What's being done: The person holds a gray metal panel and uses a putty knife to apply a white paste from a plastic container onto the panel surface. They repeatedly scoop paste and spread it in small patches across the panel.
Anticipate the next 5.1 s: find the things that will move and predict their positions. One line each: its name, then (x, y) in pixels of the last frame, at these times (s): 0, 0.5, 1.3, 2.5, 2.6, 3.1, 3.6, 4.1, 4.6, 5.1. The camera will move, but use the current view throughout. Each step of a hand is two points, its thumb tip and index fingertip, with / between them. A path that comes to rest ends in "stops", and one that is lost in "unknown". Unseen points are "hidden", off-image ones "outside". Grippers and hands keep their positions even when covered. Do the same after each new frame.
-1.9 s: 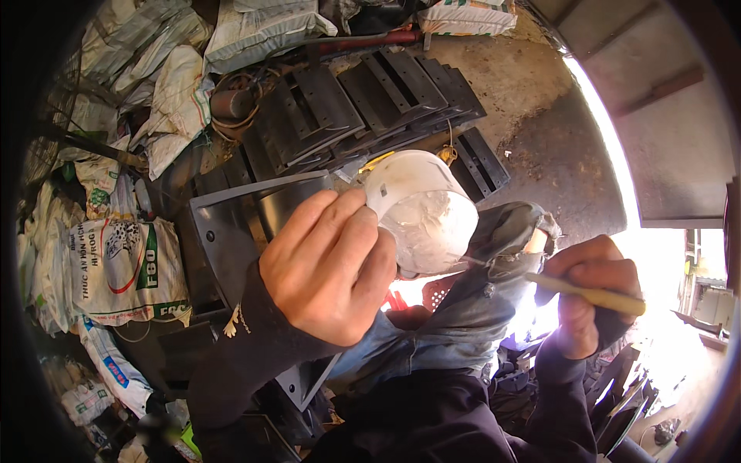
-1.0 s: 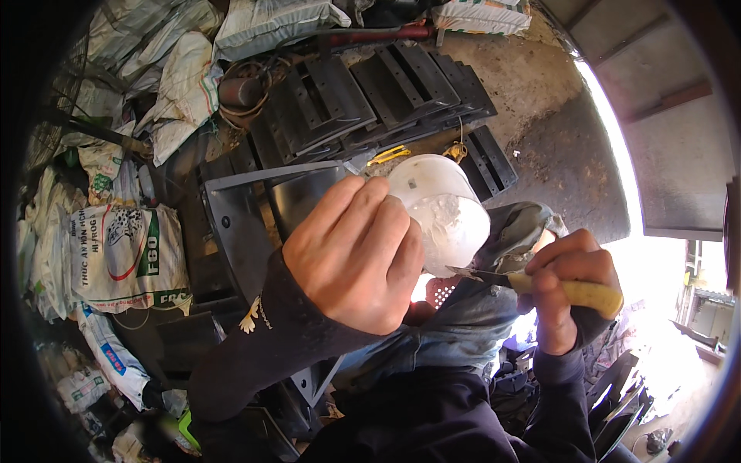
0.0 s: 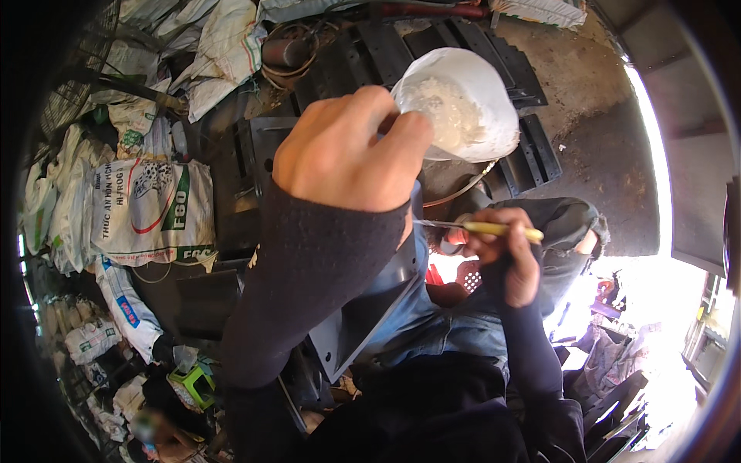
yellow-handled putty knife: (477, 227) (461, 211) (462, 221) (445, 228) (446, 227) (445, 223) (445, 224) (444, 219) (442, 225) (443, 218)
left hand: (397, 155)/(412, 140) (400, 118)/(413, 109) (400, 130)/(413, 123) (405, 126)/(419, 117) (400, 127)/(413, 118) (392, 125)/(406, 119) (388, 128)/(405, 120) stops
right hand: (521, 223)/(494, 216) (441, 207)/(434, 201) (443, 220)/(438, 209) (437, 232)/(434, 221) (437, 233)/(435, 222) (437, 231)/(434, 220) (435, 229)/(433, 220) stops

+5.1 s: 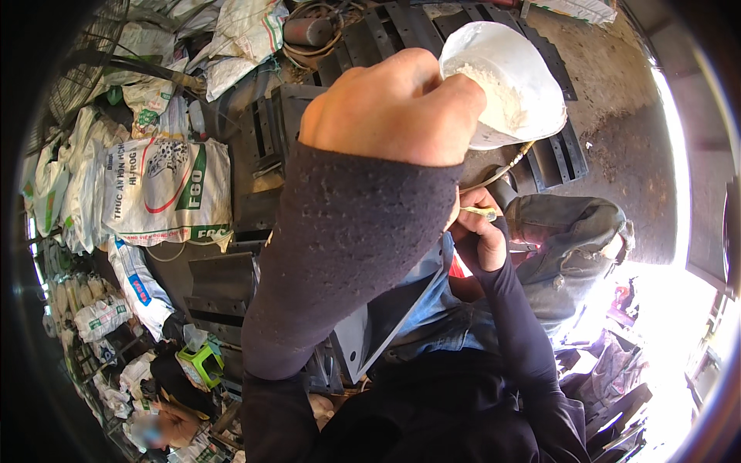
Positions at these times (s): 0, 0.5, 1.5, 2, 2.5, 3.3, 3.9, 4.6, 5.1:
white plastic paste container: (505, 86) (504, 87) (503, 87) (500, 87) (500, 87) (503, 89) (503, 90) (494, 92) (487, 103)
yellow-handled putty knife: (474, 211) (473, 217) (473, 213) (469, 216) (471, 213) (471, 212) (471, 212) (473, 224) (562, 228)
left hand: (432, 114)/(452, 107) (434, 117)/(454, 109) (438, 119)/(458, 111) (436, 119)/(455, 111) (435, 119)/(455, 111) (437, 120)/(456, 113) (438, 123)/(456, 113) (429, 124)/(445, 114) (430, 139)/(444, 128)
right hand: (465, 217)/(463, 208) (467, 221)/(463, 212) (467, 218)/(464, 210) (468, 220)/(466, 212) (468, 218)/(466, 209) (469, 216)/(466, 208) (463, 217)/(462, 208) (499, 218)/(492, 216) (620, 216)/(582, 224)

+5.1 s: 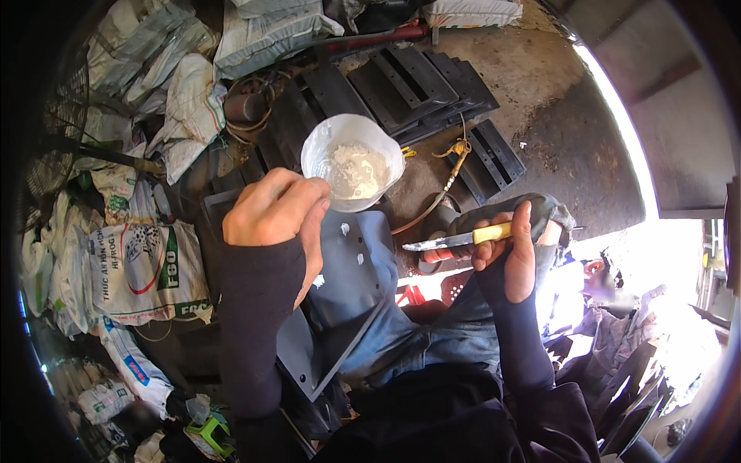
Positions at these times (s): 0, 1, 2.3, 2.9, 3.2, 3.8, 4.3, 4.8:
white plastic paste container: (352, 162) (409, 195) (191, 197) stops
yellow-handled putty knife: (475, 236) (508, 223) (586, 316) (568, 315) (560, 314) (545, 312) (543, 318) (541, 326)
left hand: (316, 204)/(321, 194) (394, 263)/(319, 127) (201, 142)/(249, 147) (189, 136)/(238, 158) (191, 133)/(244, 153) (199, 130)/(253, 158) (191, 136)/(244, 155) (208, 134)/(258, 163)
right hand: (532, 205)/(494, 226) (468, 209)/(465, 224) (589, 308)/(586, 304) (527, 312)/(529, 300) (531, 313)/(535, 299) (532, 315)/(536, 305) (535, 311)/(537, 307) (538, 327)/(537, 325)

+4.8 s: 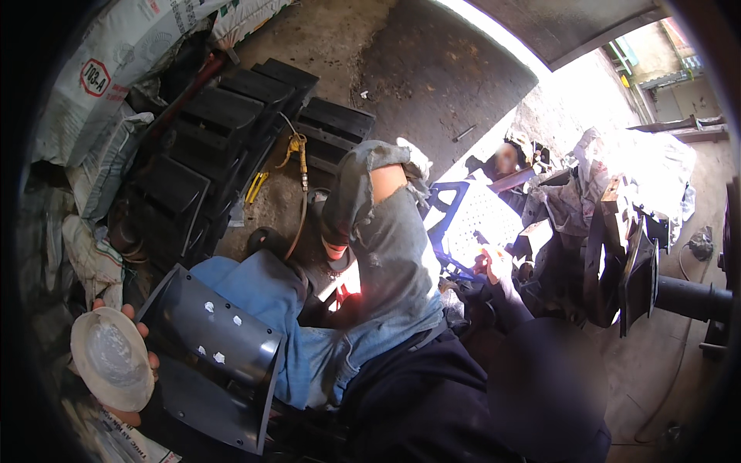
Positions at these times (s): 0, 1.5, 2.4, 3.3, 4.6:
white plastic paste container: (112, 359) (102, 358) (119, 437) hidden outside
yellow-handled putty knife: (484, 244) hidden hidden hidden (307, 281)
gray curved metal panel: (211, 357) (211, 357) (215, 384) (204, 423) (210, 425)
left hand: (92, 307)/(126, 306) (74, 353)/(101, 301) (93, 401)/(108, 384) unknown
right hand: (481, 247)/(479, 245) (316, 313)/(314, 303) (268, 333)/(280, 332) (253, 325)/(268, 327) (307, 311)/(282, 300)

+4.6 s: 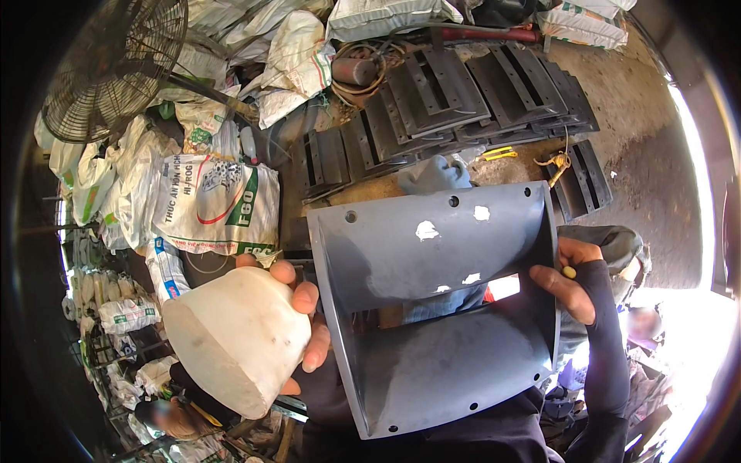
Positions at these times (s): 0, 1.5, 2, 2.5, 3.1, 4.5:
white plastic paste container: (237, 340) (247, 308) (258, 317) (199, 280) (371, 92) (452, 184)
yellow-handled putty knife: (568, 272) (566, 274) (559, 256) (545, 196) (441, 128) (543, 274)
gray curved metal panel: (438, 307) (438, 284) (436, 274) (441, 240) (410, 247) (405, 278)
left hand: (239, 354)/(240, 248) (240, 316)/(258, 245) (256, 323)/(265, 246) (187, 276)/(212, 209) (284, 190)/(445, 49) (409, 105)/(458, 111)
right hand: (539, 288)/(537, 264) (535, 271)/(564, 278) (535, 250)/(543, 255) (516, 195)/(522, 191) (413, 158)/(414, 131) (526, 327)/(560, 287)

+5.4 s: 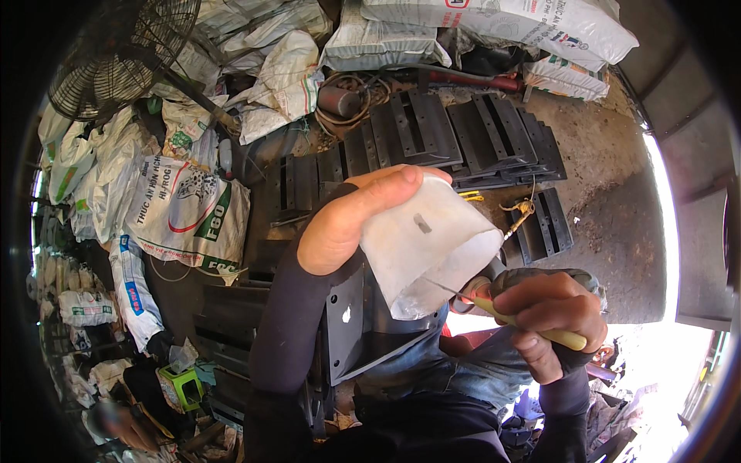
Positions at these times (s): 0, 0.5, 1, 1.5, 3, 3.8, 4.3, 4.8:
white plastic paste container: (428, 243) (425, 239) (428, 233) (434, 241) (436, 241) (424, 212) (421, 174) hidden
yellow-handled putty knife: (506, 315) (517, 341) (483, 378) (519, 329) (509, 329) (531, 306) (461, 274) (443, 266)
left hand: (403, 169)/(441, 180) (398, 163)/(439, 174) (398, 156)/(437, 167) (425, 176)/(445, 178) (425, 180)/(443, 178) (394, 141)/(423, 149) (373, 98)/(429, 108) unknown
right hand: (501, 341)/(518, 318) (532, 393)/(544, 376) (496, 421)/(493, 422) (553, 362)/(555, 330) (537, 361)/(537, 334) (580, 296)/(559, 292) (507, 275)/(486, 275) (475, 270)/(466, 265)

